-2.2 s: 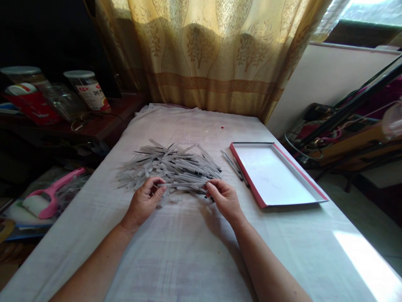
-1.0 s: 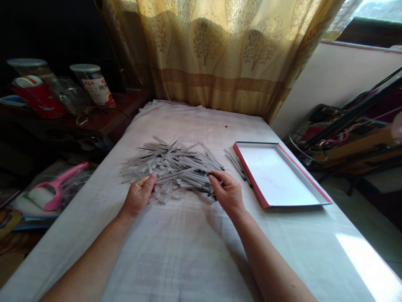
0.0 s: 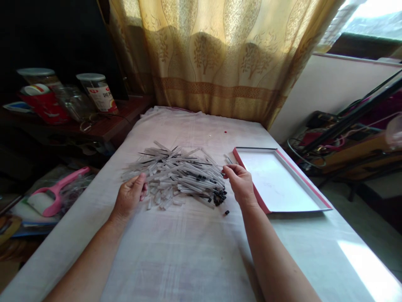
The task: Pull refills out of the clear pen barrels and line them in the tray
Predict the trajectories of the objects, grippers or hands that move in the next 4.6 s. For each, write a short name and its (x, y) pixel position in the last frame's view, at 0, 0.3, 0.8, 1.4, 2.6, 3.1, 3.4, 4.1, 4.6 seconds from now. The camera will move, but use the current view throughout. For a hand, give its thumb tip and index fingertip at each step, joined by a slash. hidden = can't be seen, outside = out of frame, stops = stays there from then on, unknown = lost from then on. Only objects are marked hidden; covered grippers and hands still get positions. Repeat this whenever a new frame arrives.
clear pen with black end plug: (161, 171) (166, 174) (183, 184) hidden hidden hidden hidden hidden hidden
clear pen with black end plug: (231, 163) (231, 163) (231, 163) (231, 163) (231, 166) (185, 193) (192, 192) stops
left hand: (148, 174)/(145, 189) (152, 176)/(149, 189) (168, 189)/(164, 200) (147, 172)/(146, 187) (165, 186)/(168, 180) (173, 194)/(175, 188) (171, 192)/(173, 187) (170, 191)/(170, 186) (168, 188)/(168, 189)
right hand: (223, 165)/(223, 169) (208, 170)/(209, 169) (198, 176)/(201, 195) (222, 169)/(220, 174) (234, 174)/(232, 173) (201, 191)/(196, 189) (211, 185)/(210, 193) stops

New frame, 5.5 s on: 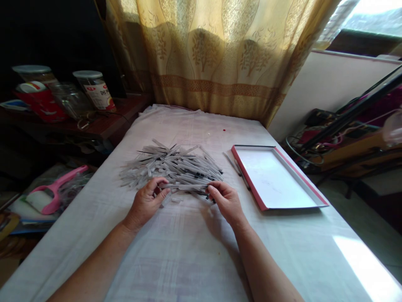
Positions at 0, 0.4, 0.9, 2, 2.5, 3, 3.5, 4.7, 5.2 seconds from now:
clear pen with black end plug: (185, 186) (177, 182) (184, 187) (177, 176) (180, 188) (179, 172) hidden hidden hidden
clear pen with black end plug: (234, 164) (234, 164) (234, 164) (234, 164) (234, 164) (234, 164) (229, 161) (187, 185) (190, 186)
left hand: (169, 189)/(166, 183) (163, 183)/(160, 196) (167, 188)/(163, 199) (157, 181)/(156, 191) (165, 184)/(158, 198) (162, 180)/(159, 181) (161, 183)/(161, 181) (167, 188)/(168, 184) (168, 188)/(167, 186)
right hand: (208, 187)/(206, 187) (221, 182)/(218, 182) (216, 187)/(211, 186) (208, 168)/(205, 176) (196, 184)/(197, 195) (193, 168)/(190, 168) (225, 164)/(221, 163) (212, 183)/(209, 183) (212, 184)/(210, 182)

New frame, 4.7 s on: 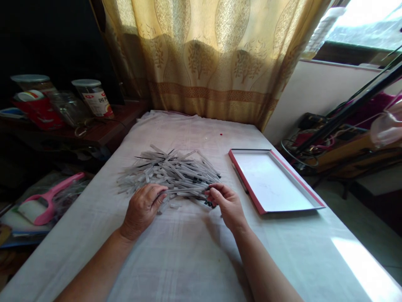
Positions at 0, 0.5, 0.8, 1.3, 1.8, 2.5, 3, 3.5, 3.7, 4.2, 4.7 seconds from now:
clear pen with black end plug: (186, 190) (188, 191) (186, 190) (186, 189) (184, 192) (179, 193) (179, 196) (184, 197) (184, 198) (163, 180) (179, 191)
left hand: (165, 194)/(166, 190) (167, 194)/(166, 192) (164, 192)/(165, 187) (165, 193)/(162, 187) (163, 191)/(161, 194) (163, 191)/(155, 208) (164, 191)/(157, 206) (166, 194)/(159, 209) (167, 196)/(160, 210) (147, 184)/(146, 195) (162, 192)/(159, 201)
right hand: (210, 187)/(208, 187) (211, 188)/(209, 187) (209, 189)/(206, 190) (208, 190)/(206, 190) (206, 192)/(205, 190) (214, 190)/(212, 188) (211, 200)/(206, 199) (206, 196)/(204, 194) (204, 197)/(203, 196) (230, 180)/(231, 183) (214, 182)/(211, 189)

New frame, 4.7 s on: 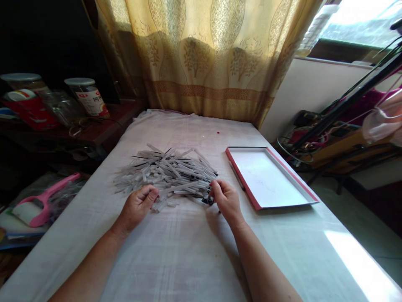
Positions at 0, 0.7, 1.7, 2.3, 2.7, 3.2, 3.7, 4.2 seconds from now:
clear pen with black end plug: (237, 178) (237, 178) (233, 169) (230, 171) (229, 178) (183, 190) (187, 192) (189, 193)
left hand: (158, 191)/(156, 200) (140, 179)/(138, 195) (160, 192)/(161, 192) (160, 192)/(160, 192) (160, 192)/(161, 192) (166, 195)/(166, 180) (165, 196)/(166, 191) (164, 195)/(166, 196)
right hand: (211, 180)/(208, 187) (212, 184)/(210, 185) (232, 178)/(230, 179) (228, 180)/(231, 181) (233, 182)/(235, 184) (195, 194)/(192, 193) (206, 189)/(205, 194) (206, 188)/(205, 188)

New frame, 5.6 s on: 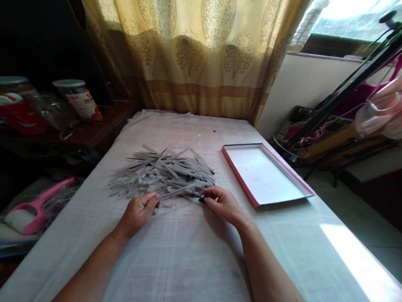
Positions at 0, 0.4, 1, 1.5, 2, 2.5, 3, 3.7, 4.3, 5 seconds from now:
clear pen with black end plug: (173, 194) (180, 197) (159, 182) (174, 191) (183, 197) (184, 197) (180, 194) (179, 198) hidden hidden
left hand: (159, 196)/(156, 210) (163, 199)/(158, 213) (143, 188)/(143, 199) (158, 197)/(156, 206) (167, 203)/(165, 205) (167, 201)/(164, 210) (164, 196)/(159, 208) (160, 193)/(148, 211) (164, 194)/(163, 181) (172, 196)/(162, 168)
right hand: (206, 199)/(201, 196) (204, 191)/(200, 190) (224, 176)/(224, 179) (211, 178)/(210, 186) (201, 187)/(201, 201) (202, 190)/(201, 199) (196, 190)/(193, 190) (201, 194)/(198, 193) (201, 182)/(201, 176) (186, 192)/(196, 165)

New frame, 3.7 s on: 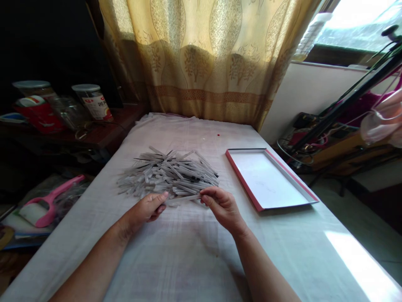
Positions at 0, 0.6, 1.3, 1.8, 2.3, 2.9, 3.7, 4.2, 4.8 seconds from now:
pile of clear pen barrels and refills: (169, 175) (172, 175) (171, 172) (172, 162) (178, 164) (184, 163) stops
empty clear pen barrel: hidden hidden hidden hidden hidden hidden hidden (213, 177) (193, 191)
left hand: (167, 192)/(155, 209) (170, 194)/(168, 181) (176, 196)/(167, 169) (187, 181)/(177, 158) (149, 151)/(148, 149) (171, 149)/(170, 150) (163, 179)/(160, 171) (177, 182)/(172, 170) (178, 196)/(180, 193)
right hand: (207, 195)/(204, 193) (206, 184)/(205, 178) (190, 193)/(201, 168) (190, 179)/(199, 157) (216, 163)/(217, 158) (207, 159)/(205, 157) (203, 180)/(202, 179) (225, 182)/(222, 181) (210, 190)/(205, 189)

